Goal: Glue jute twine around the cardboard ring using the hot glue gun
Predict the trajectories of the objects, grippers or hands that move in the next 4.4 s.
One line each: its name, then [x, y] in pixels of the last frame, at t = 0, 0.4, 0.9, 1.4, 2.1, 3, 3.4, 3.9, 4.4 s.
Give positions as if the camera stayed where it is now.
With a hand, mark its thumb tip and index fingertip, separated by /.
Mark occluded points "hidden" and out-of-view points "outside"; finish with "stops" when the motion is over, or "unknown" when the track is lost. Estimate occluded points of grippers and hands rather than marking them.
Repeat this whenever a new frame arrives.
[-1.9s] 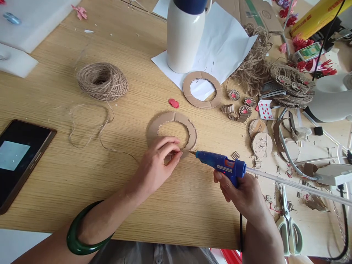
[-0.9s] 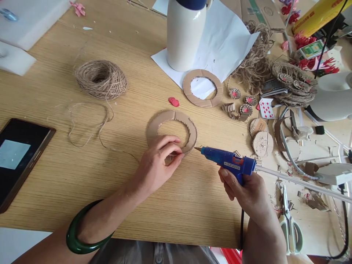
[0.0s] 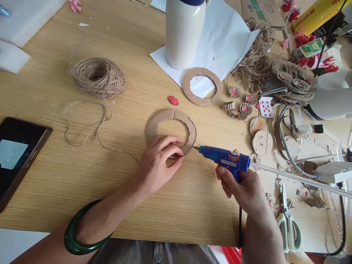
blue hot glue gun: [227, 159] [226, 158] [229, 158] [227, 159] [228, 162] [222, 164] [224, 162] [227, 162] [224, 162]
right hand: [218, 165]/[221, 180] [218, 165]/[221, 179] [219, 165]/[221, 178] [218, 166]/[220, 180] [218, 168]/[222, 182] [214, 172]/[221, 186] [216, 170]/[222, 183] [218, 169]/[225, 184] [215, 168]/[220, 181]

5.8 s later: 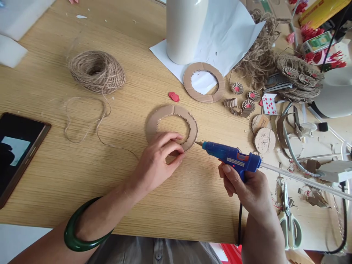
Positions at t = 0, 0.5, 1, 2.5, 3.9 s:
blue hot glue gun: [233, 157] [239, 154] [237, 152] [227, 158] [225, 161]
cardboard ring with twine edging: [171, 128] [168, 134] [169, 138] [169, 135] [169, 135]
left hand: [182, 150]/[183, 154] [187, 152]/[189, 152] [175, 158]/[179, 154] [182, 155]/[186, 157] [181, 154]/[183, 159]
right hand: [222, 165]/[224, 177] [229, 160]/[228, 171] [226, 159]/[226, 171] [219, 165]/[224, 180] [218, 168]/[226, 183]

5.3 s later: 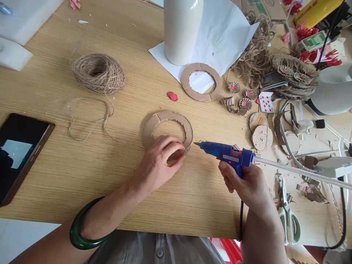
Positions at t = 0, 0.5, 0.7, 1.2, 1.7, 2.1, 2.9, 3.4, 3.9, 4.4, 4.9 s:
blue hot glue gun: [229, 155] [223, 155] [224, 155] [226, 155] [223, 156] stops

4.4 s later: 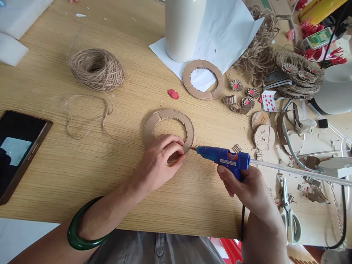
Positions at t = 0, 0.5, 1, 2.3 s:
blue hot glue gun: [225, 158] [226, 158] [228, 158] [237, 143]
left hand: [182, 152]/[183, 155] [182, 152]/[183, 155] [182, 152]/[183, 156] [163, 135]/[155, 159]
right hand: [218, 165]/[226, 180] [217, 165]/[227, 179] [218, 165]/[225, 179] [228, 148]/[224, 160]

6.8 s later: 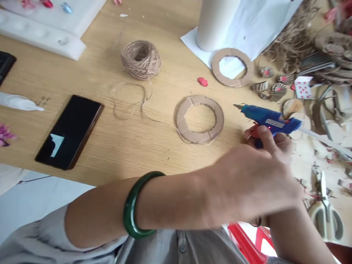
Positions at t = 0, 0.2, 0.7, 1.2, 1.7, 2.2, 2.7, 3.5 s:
blue hot glue gun: [271, 121] [270, 123] [258, 127] [279, 124] [331, 150] [318, 155] stops
left hand: [267, 168]/[261, 175] [231, 132]/[225, 134] [211, 141]/[211, 140] [201, 127]/[183, 143] [204, 129]/[186, 144] [287, 239]/[279, 230] outside [226, 26]/outside
right hand: [255, 126]/[249, 135] [261, 127]/[251, 137] [251, 131]/[243, 141] [278, 124]/[255, 134] [333, 148]/[314, 158] unknown

